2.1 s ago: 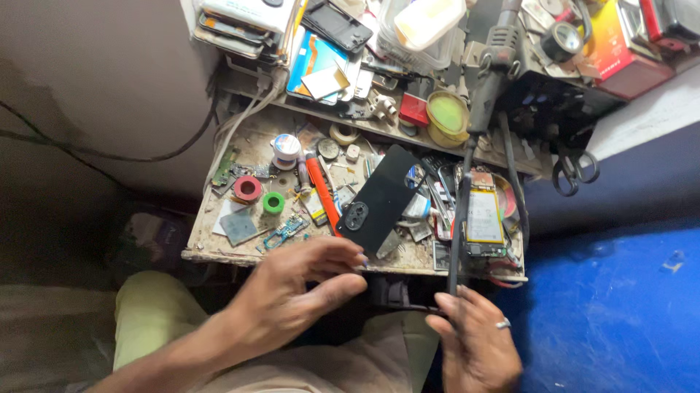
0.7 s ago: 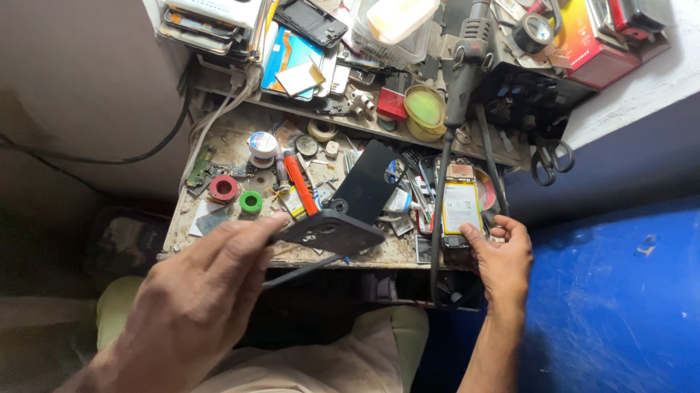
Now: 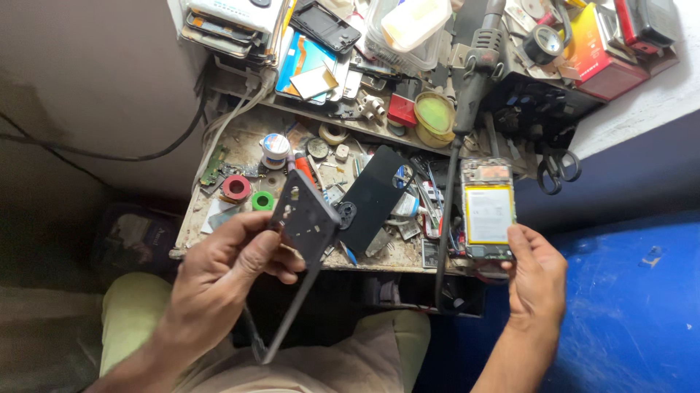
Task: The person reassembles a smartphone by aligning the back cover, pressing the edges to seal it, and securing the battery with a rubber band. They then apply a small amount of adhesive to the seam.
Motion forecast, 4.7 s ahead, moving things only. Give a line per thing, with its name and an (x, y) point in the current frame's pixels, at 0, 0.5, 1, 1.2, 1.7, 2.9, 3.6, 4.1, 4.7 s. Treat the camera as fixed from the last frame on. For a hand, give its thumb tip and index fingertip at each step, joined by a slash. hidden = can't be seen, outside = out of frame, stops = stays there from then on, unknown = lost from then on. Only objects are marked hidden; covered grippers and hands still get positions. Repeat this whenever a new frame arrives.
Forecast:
dark grey plastic phone frame: (287, 262) (339, 279) (330, 293) (327, 301) (308, 319) (304, 330) (281, 346) (262, 355) (308, 380)
opened smartphone with yellow-edged battery: (488, 215) (350, 271) (334, 290) (329, 296) (308, 320) (303, 333) (304, 338) (298, 365) (309, 378)
left hand: (267, 240)/(290, 227) (319, 259)/(323, 250) (302, 272)/(304, 253) (305, 277)/(313, 259) (293, 300)/(305, 277) (299, 315)/(302, 286) (295, 315)/(311, 304) (299, 328)/(315, 322) (308, 354)/(328, 343)
right hand: (516, 227)/(510, 224) (350, 306)/(356, 299) (330, 332)/(343, 318) (327, 339)/(337, 319) (338, 322)/(345, 327) (328, 312)/(350, 273) (330, 325)/(317, 299) (294, 345)/(289, 323) (339, 348)/(333, 310)

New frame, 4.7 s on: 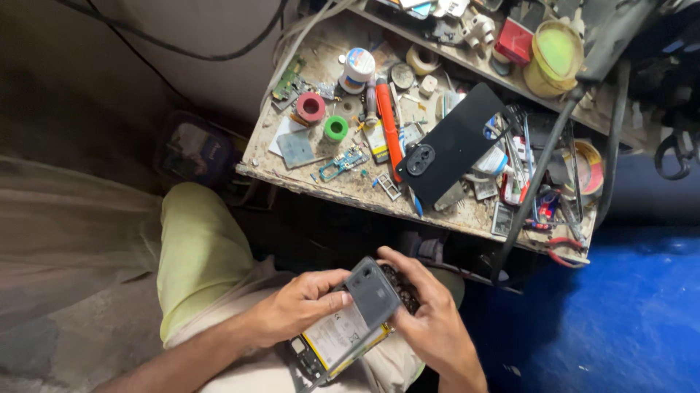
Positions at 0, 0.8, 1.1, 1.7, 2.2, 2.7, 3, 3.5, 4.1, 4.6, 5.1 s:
dark grey plastic phone frame: (346, 324) (325, 331) (338, 322) (318, 334) (315, 339) (309, 335) (313, 316) (310, 317) (308, 297) (310, 305) (308, 326)
opened smartphone with yellow-edged battery: (352, 324) (351, 333) (351, 330) (320, 337) (317, 341) stops
left hand: (349, 300)/(370, 293) (352, 301)/(369, 307) (340, 291)/(353, 288) (336, 311)/(332, 313) (332, 315)/(342, 317) (339, 316)/(334, 305) (325, 312)/(331, 313) (330, 313)/(330, 315) (334, 311)/(336, 312) (334, 322)/(345, 318) (332, 325)/(329, 319)
right hand: (382, 300)/(382, 261) (378, 292)/(375, 282) (386, 291)/(380, 284) (366, 318)/(359, 312) (343, 341)/(345, 313) (349, 334)/(354, 302) (358, 313)/(355, 305) (361, 311)/(357, 303) (359, 312)/(349, 309) (346, 322)/(343, 314) (359, 318)/(350, 315)

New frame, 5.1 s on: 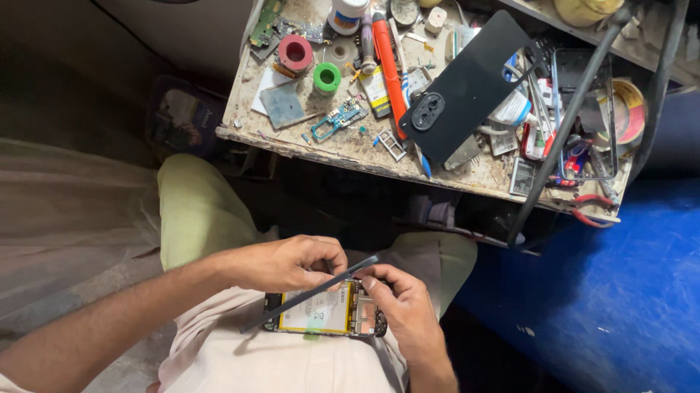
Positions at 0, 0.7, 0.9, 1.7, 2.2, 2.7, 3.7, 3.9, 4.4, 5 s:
dark grey plastic phone frame: (311, 291) (305, 279) (302, 278) (298, 296) (313, 319) (311, 316) (314, 314) (315, 312) (305, 317) (300, 318)
left hand: (336, 289)/(334, 283) (341, 287)/(342, 284) (341, 289)/(349, 282) (335, 295)/(335, 296) (330, 300)/(324, 293) (331, 297)/(319, 295) (333, 304)/(338, 282) (330, 303)/(331, 280) (323, 303)/(331, 288) (324, 281)/(337, 263)
right hand: (366, 281)/(357, 278) (355, 296)/(352, 281) (357, 294)/(356, 282) (358, 297)/(368, 263) (347, 302)/(355, 283) (344, 303)/(352, 282) (349, 302)/(351, 280) (350, 301)/(347, 282) (366, 289)/(361, 288) (360, 297)/(369, 281)

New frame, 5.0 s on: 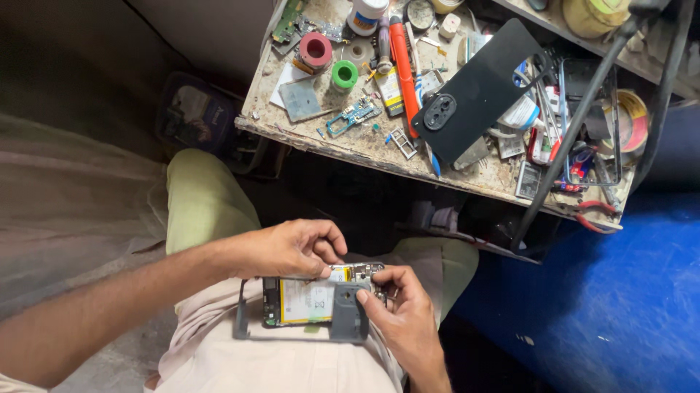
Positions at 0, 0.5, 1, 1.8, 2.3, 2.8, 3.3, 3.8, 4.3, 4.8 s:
dark grey plastic phone frame: (303, 311) (305, 304) (305, 308) (308, 310) (310, 312) (318, 305) (320, 304) (318, 306) (320, 306) (316, 311)
left hand: (329, 275)/(342, 258) (338, 270)/(344, 262) (317, 295)/(315, 275) (325, 299)/(329, 272) (327, 276)/(338, 272) (332, 266)/(348, 258) (339, 275)/(339, 267) (333, 280)/(333, 269) (334, 279)/(334, 269) (346, 279)/(335, 275)
right hand: (362, 294)/(372, 279) (365, 288)/(368, 269) (365, 291)/(365, 271) (345, 277)/(347, 269) (352, 283)/(353, 278) (356, 272)/(358, 268) (351, 275)/(352, 270) (358, 272)/(366, 244) (349, 274)/(352, 257) (350, 276)/(353, 258)

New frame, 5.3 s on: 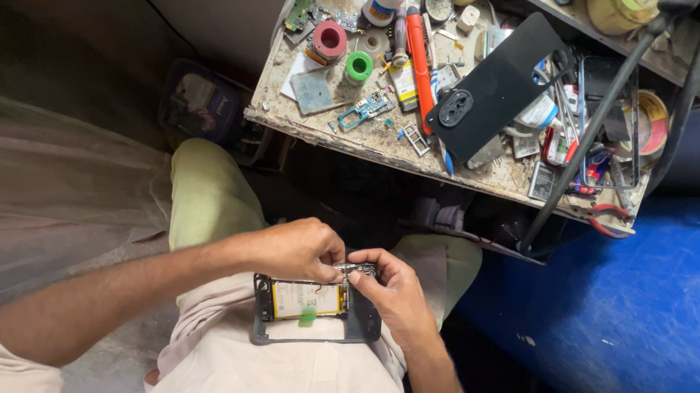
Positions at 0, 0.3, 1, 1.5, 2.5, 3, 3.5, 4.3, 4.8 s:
left hand: (338, 281)/(332, 272) (331, 277)/(330, 267) (338, 282)/(330, 273) (317, 291)/(319, 274) (313, 290)/(334, 268) (316, 290)/(341, 273) (318, 292)/(346, 276) (315, 294)/(345, 277) (316, 292)/(340, 276)

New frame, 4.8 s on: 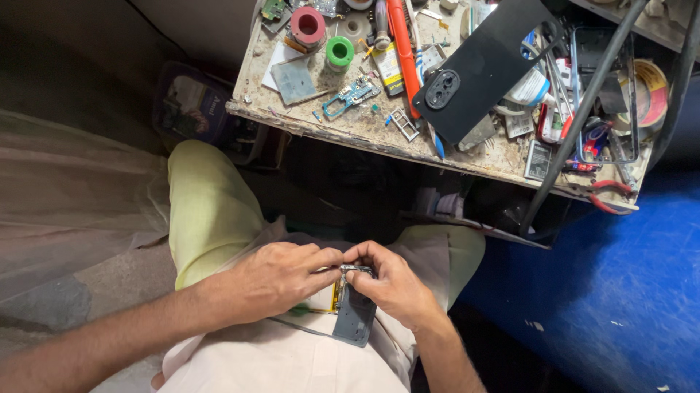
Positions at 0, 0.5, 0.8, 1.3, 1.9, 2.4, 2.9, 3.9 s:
dark grey plastic phone frame: (313, 305) (314, 307) (312, 307) (312, 308) (313, 299) (335, 279) (349, 269) (346, 270)
opened smartphone with yellow-edged battery: (313, 288) (315, 290) (314, 289) (313, 290) (316, 286) (330, 266) (333, 261) (341, 269)
left hand: (314, 287)/(338, 270) (315, 294)/(342, 273) (313, 295)/(337, 273) (315, 295)/(337, 275) (289, 275)/(313, 270) (292, 253)/(335, 249) (294, 241)/(350, 240) (327, 288)/(354, 253)
right hand: (349, 277)/(344, 264) (348, 277)/(345, 269) (345, 276)/(344, 264) (347, 277)/(346, 267) (352, 268)/(354, 251) (358, 279)/(398, 243) (379, 261)/(409, 221) (372, 255)/(395, 218)

